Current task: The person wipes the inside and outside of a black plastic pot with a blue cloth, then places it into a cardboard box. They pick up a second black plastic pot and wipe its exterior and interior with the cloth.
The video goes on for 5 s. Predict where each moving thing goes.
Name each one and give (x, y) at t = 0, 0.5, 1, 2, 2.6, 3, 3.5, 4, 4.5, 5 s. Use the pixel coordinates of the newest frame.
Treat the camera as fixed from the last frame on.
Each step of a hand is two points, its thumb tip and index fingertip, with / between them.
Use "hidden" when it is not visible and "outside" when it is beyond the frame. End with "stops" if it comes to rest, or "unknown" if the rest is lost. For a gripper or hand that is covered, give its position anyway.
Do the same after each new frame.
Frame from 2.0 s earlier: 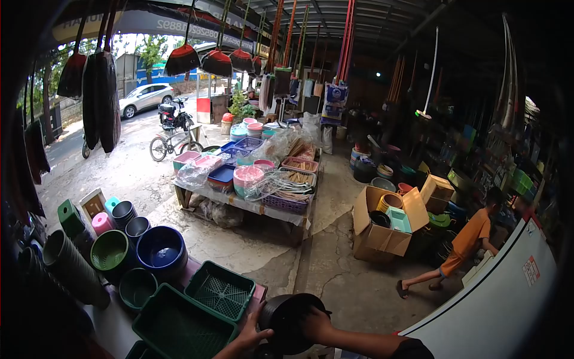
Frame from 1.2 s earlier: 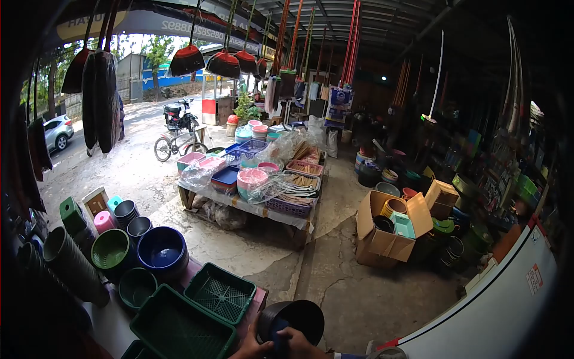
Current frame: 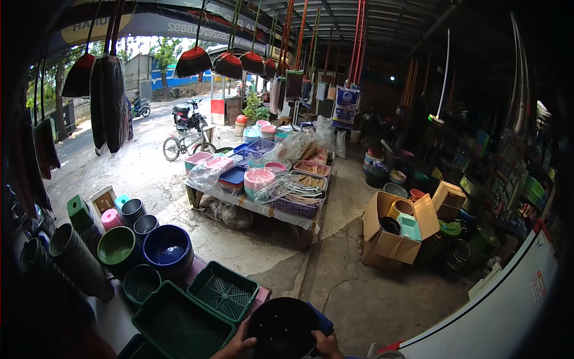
black ribbed plastic pot: (283, 329) (283, 322) (276, 336) (262, 308) (262, 323) (261, 328) (259, 321) (262, 327) (295, 342) outside
blue and grey cloth: (322, 320) (318, 316) (280, 320) (298, 314) (249, 330) (251, 323) (301, 311) (301, 319) outside outside
left hand: (255, 341)/(256, 320) (288, 357)/(291, 344) (280, 337)/(281, 330) (222, 308)/(249, 301) (212, 319)/(251, 316) (236, 329)/(250, 327) (238, 320)/(245, 317) (255, 334)/(257, 326) (286, 354)/(288, 348) outside
right hand: (314, 332)/(310, 323) (313, 324)/(314, 319) (281, 352)/(273, 326) (280, 325)/(278, 322) outside/(239, 335) (254, 339)/(239, 316) (291, 318)/(281, 311) (296, 323)/(296, 312) outside outside

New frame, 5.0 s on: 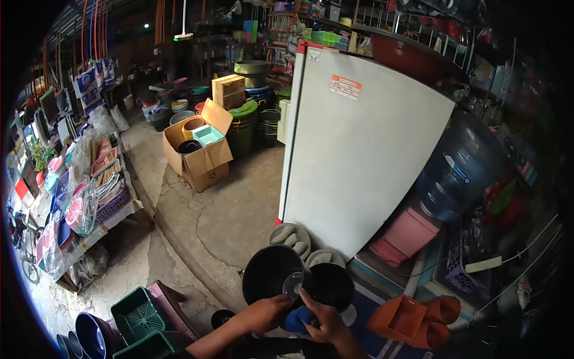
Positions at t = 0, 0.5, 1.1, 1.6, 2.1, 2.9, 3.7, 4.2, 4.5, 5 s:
black ribbed plastic pot: (276, 278) (327, 279) (325, 287) (326, 286) (326, 286) hidden hidden hidden hidden hidden
black ribbed plastic pot: (223, 320) (223, 320) (223, 320) (223, 320) (223, 320) (222, 320) (216, 316) (185, 288) (176, 279) (176, 278)
blue and grey cloth: (300, 320) (342, 317) (343, 319) (263, 330) (237, 324) (232, 315) (226, 309) (207, 279) (191, 275) (181, 284)
left hand: (282, 318)/(294, 302) (325, 312)/(339, 303) (326, 319)/(332, 311) (240, 320)/(239, 313) (214, 331)/(212, 330) (221, 333)/(217, 334) (214, 327)/(211, 327) (169, 299)/(169, 290) (168, 294)/(161, 282) (183, 301)/(155, 283)
right hand: (303, 324)/(302, 289) (345, 318)/(352, 290) (341, 317)/(346, 296) (262, 326)/(259, 305) (229, 318)/(234, 315) (231, 315)/(232, 310) (225, 309)/(227, 304) (201, 273)/(203, 265) (190, 266)/(191, 264) (190, 302)/(191, 295)

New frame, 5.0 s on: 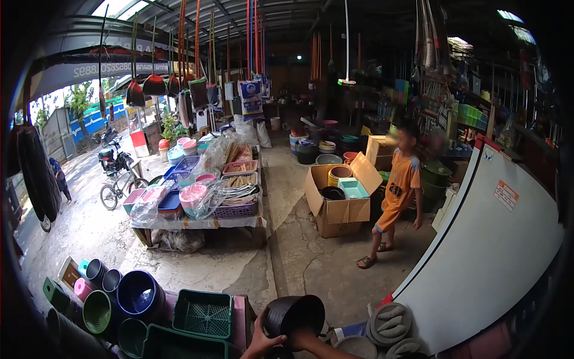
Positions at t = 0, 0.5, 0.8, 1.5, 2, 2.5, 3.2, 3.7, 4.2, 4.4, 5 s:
black ribbed plastic pot: (293, 319) (291, 313) (292, 317) (283, 310) (270, 307) (276, 314) (263, 316) (265, 324) (252, 308) (246, 304) (261, 329)
blue and grey cloth: (293, 325) (278, 329) (277, 328) (274, 325) (331, 286) (310, 295) (297, 296) (257, 314) (294, 291) (283, 315) (256, 304)
left hand: (286, 340)/(264, 311) (269, 332)/(256, 304) (276, 337)/(257, 305) (270, 337)/(249, 305) (255, 330)/(242, 305) (256, 330)/(245, 306) (280, 345)/(278, 337) (241, 322)/(257, 325) (210, 316)/(233, 301) (213, 315)/(235, 299) (258, 328)/(262, 328)
right hand: (285, 340)/(288, 334) (281, 336)/(275, 333) (309, 315)/(309, 310) (264, 317)/(256, 322) (349, 284)/(332, 276) (305, 309)/(301, 297) (298, 308)/(296, 295) (276, 338)/(247, 321) (289, 304)/(277, 304) (269, 344)/(277, 314) (271, 325)/(249, 303)

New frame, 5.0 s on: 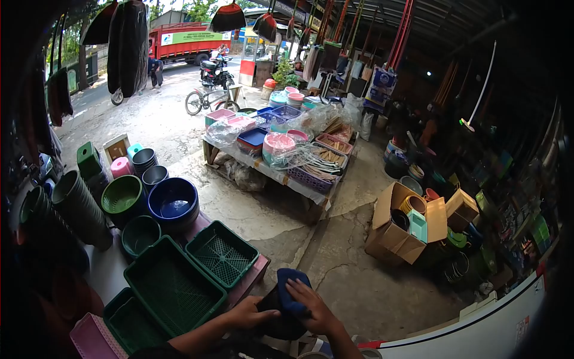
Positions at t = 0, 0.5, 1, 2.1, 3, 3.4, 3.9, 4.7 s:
black ribbed plastic pot: (279, 314) (281, 291) (285, 310) (294, 338) outside outside outside outside
blue and grey cloth: (293, 290) (315, 301) (336, 306) outside outside outside outside (262, 334)
left hand: (276, 312)/(277, 311) (263, 282)/(275, 281) (271, 309)/(274, 300) (287, 337)/(289, 332) outside outside outside (254, 330)/(262, 331)
right hand: (292, 317)/(288, 286) (288, 316)/(311, 297) (337, 309)/(333, 296) outside outside outside outside (280, 348)/(282, 344)

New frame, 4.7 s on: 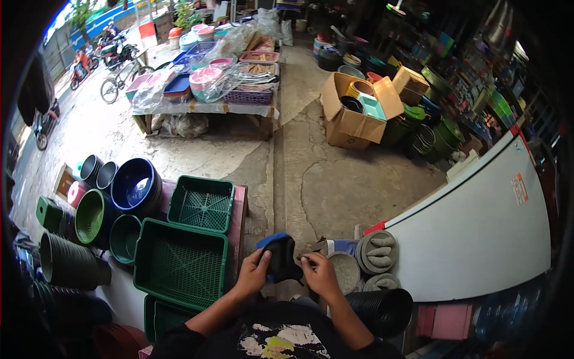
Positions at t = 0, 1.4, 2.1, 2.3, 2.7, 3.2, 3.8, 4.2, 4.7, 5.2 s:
blue and grey cloth: (279, 255) (298, 245) (261, 220) (260, 223) (280, 239) (262, 228) (267, 251) (237, 237) (266, 222) (258, 242)
left hand: (270, 255)/(277, 252) (270, 221)/(270, 222) (221, 192)/(245, 187) (209, 225)/(212, 215) (266, 242)/(264, 210) (255, 238)/(252, 221) (263, 253)/(258, 239) (219, 228)/(219, 224) (252, 229)/(257, 220) (251, 225)/(257, 216)
right hand: (303, 261)/(301, 256) (326, 222)/(320, 219) (268, 232)/(250, 239) (270, 236)/(261, 213) (275, 239)/(257, 223) (270, 249)/(265, 233) (278, 252)/(276, 242) (277, 238)/(276, 231) (279, 237)/(278, 226) (276, 232)/(270, 223)

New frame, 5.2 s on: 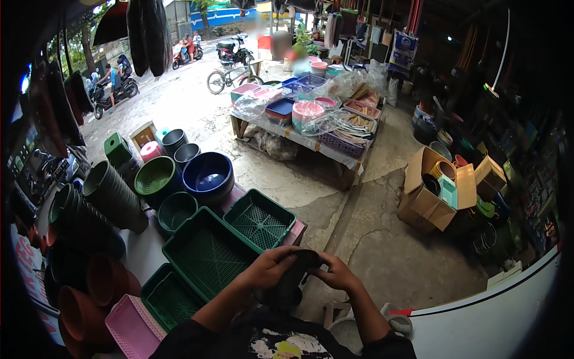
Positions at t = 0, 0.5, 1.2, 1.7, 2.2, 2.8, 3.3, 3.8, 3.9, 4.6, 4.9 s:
blue and grey cloth: (291, 274) (292, 273) (303, 247) (307, 264) (306, 269) (298, 255) (306, 265) (304, 270) (308, 273) (317, 268) (315, 271)
left hand: (293, 257)/(302, 253) (293, 263)/(301, 256) (285, 250)/(293, 245) (297, 265)/(309, 257) (298, 265)/(306, 257) (286, 235)/(293, 233) (288, 244)/(295, 244) (293, 248)/(294, 241) (290, 251)/(295, 248) (296, 265)/(309, 263) (300, 260)/(314, 263)
right hand: (311, 274)/(310, 264) (301, 265)/(307, 253) (319, 275)/(321, 253) (314, 264)/(317, 255) (314, 259)/(324, 250) (308, 263)/(306, 256) (311, 267)/(322, 253) (316, 272)/(321, 259) (322, 272)/(326, 257) (329, 253)/(336, 238) (321, 265)/(337, 244)

